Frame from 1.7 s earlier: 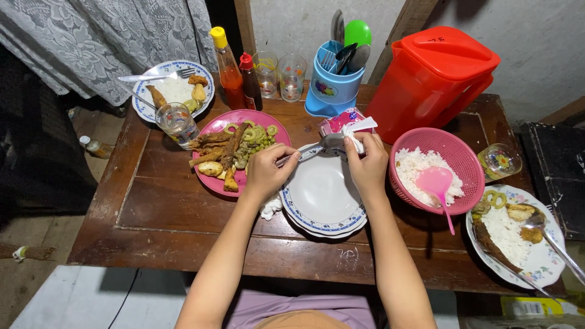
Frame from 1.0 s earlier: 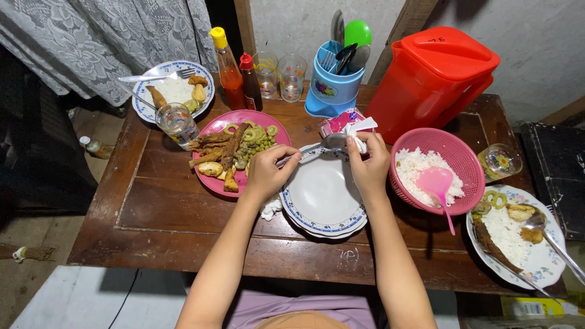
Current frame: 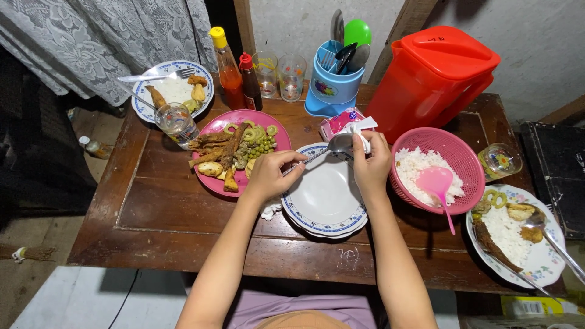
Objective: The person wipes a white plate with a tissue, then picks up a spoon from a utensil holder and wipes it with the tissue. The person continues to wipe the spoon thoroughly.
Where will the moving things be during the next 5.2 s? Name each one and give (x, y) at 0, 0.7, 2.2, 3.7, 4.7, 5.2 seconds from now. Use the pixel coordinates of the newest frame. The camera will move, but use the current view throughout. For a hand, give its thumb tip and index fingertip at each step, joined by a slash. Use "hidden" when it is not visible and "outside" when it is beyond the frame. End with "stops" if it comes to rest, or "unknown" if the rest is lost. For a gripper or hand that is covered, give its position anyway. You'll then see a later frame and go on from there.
metal spoon: (322, 153) (318, 151) (319, 147) (333, 142) stops
crumpled white tissue: (362, 141) (360, 142) (350, 139) stops
left hand: (303, 166)/(306, 162) (302, 162)/(304, 159) (301, 162)/(304, 157) (313, 166)/(317, 160) stops
right hand: (356, 135)/(355, 138) (351, 136)/(351, 138) (339, 141)/(344, 152) (337, 140)/(337, 144) (343, 137)/(344, 136) (348, 137)/(364, 125)

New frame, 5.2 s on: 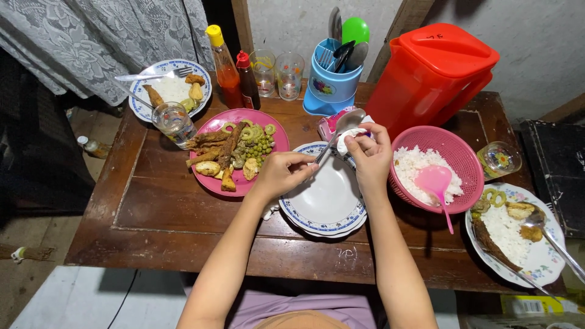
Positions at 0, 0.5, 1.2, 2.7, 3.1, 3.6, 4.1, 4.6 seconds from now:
crumpled white tissue: (346, 140) (339, 144) (335, 143) (331, 146) (334, 144) (331, 144) (338, 140) (345, 137)
right hand: (346, 136)/(361, 124) (336, 140)/(345, 135) (335, 141)/(337, 135) (330, 143)/(331, 139) (335, 141)/(336, 135) (331, 144)/(330, 138) (339, 140)/(342, 132) (348, 137)/(353, 129)

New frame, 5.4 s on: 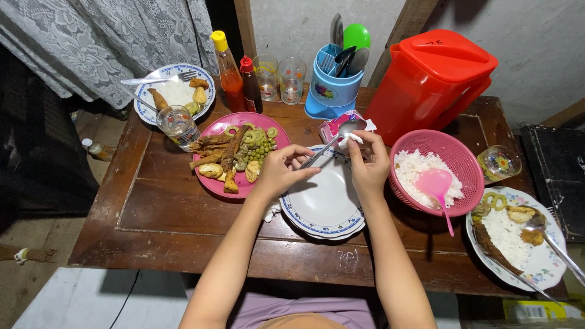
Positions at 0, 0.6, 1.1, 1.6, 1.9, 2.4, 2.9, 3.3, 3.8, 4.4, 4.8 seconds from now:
crumpled white tissue: (348, 140) (349, 140) (336, 146) (347, 141) (347, 141) (342, 142) (340, 142) (332, 148) (340, 143) (345, 143) (340, 147)
left hand: (315, 172)/(312, 156) (316, 165)/(320, 160) (314, 164)/(320, 160) (313, 161)/(321, 163) (313, 161)/(321, 154) (314, 163)/(320, 153) (313, 163)/(319, 154) (312, 162)/(318, 153) (312, 161)/(320, 154) (314, 167)/(320, 158) (314, 168)/(321, 159)
right hand: (353, 139)/(356, 132) (351, 138)/(358, 133) (334, 146)/(339, 142) (349, 139)/(354, 136) (347, 140)/(353, 133) (341, 142)/(344, 134) (340, 144)/(341, 138) (329, 149)/(331, 142) (340, 144)/(341, 138) (342, 141)/(348, 139) (338, 145)/(344, 143)

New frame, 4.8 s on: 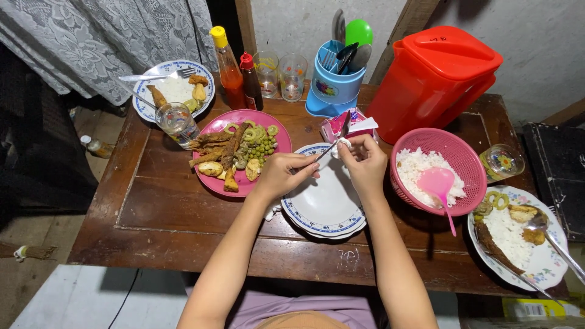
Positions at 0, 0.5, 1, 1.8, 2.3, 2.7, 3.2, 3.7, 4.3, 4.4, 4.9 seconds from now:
right hand: (339, 143)/(345, 141) (347, 139)/(351, 140) (334, 148)/(339, 144) (334, 147)/(339, 147) (341, 144)/(345, 144) (335, 147)/(341, 145) (334, 147)/(342, 146) (339, 144)/(344, 143) (329, 150)/(334, 145) (329, 150)/(334, 145) (337, 143)/(339, 141)

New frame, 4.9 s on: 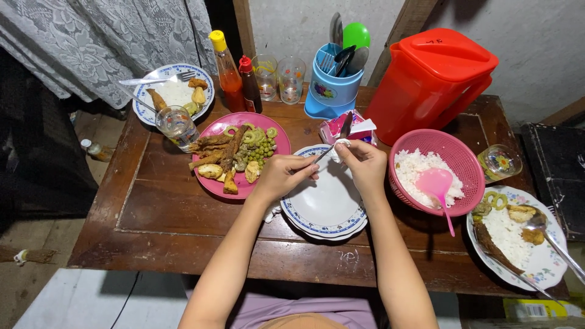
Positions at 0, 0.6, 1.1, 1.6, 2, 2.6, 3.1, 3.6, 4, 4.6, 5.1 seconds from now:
metal spoon: (335, 143) (336, 144) (340, 145) (343, 145) stops
crumpled white tissue: (339, 148) (341, 148) (338, 152) (345, 148) (338, 149) (341, 148) (340, 146) (339, 145) (337, 146) (333, 152) (327, 158)
left hand: (315, 167)/(321, 157) (318, 170)/(323, 156) (318, 171)/(322, 158) (315, 174)/(319, 168) (317, 173)/(324, 169) (315, 171)/(320, 166) stops
right hand: (335, 145)/(338, 143) (338, 145)/(339, 142) (332, 152)/(334, 148) (340, 145)/(343, 143) (332, 150)/(337, 140) (335, 149)/(340, 137) (335, 146)/(339, 136) (336, 149)/(338, 137) (335, 150)/(338, 144) (329, 158)/(332, 147) (322, 164)/(324, 152)

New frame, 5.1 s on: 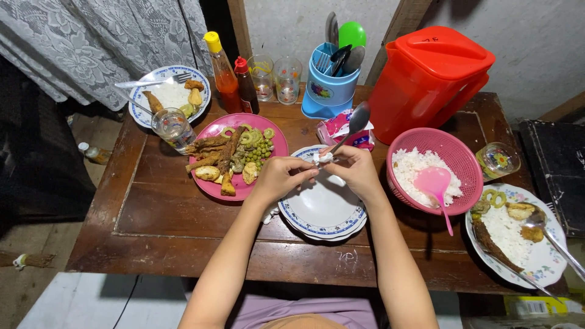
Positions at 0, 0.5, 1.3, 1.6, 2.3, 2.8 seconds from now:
metal spoon: (342, 143) (343, 140) (339, 137) (327, 140) (312, 159) (308, 160)
crumpled white tissue: (324, 158) (332, 148) (331, 153) (325, 158) (316, 171) (312, 171)
left hand: (313, 172)/(317, 167) (314, 173)/(315, 168) (311, 159)/(307, 167) (306, 154)/(305, 152) (308, 157)/(308, 156) (304, 157)/(304, 157)
right hand: (319, 165)/(321, 153) (329, 153)/(334, 146) (325, 155)/(324, 152) (318, 165)/(318, 162) (316, 181)/(309, 176) (312, 183)/(306, 177)

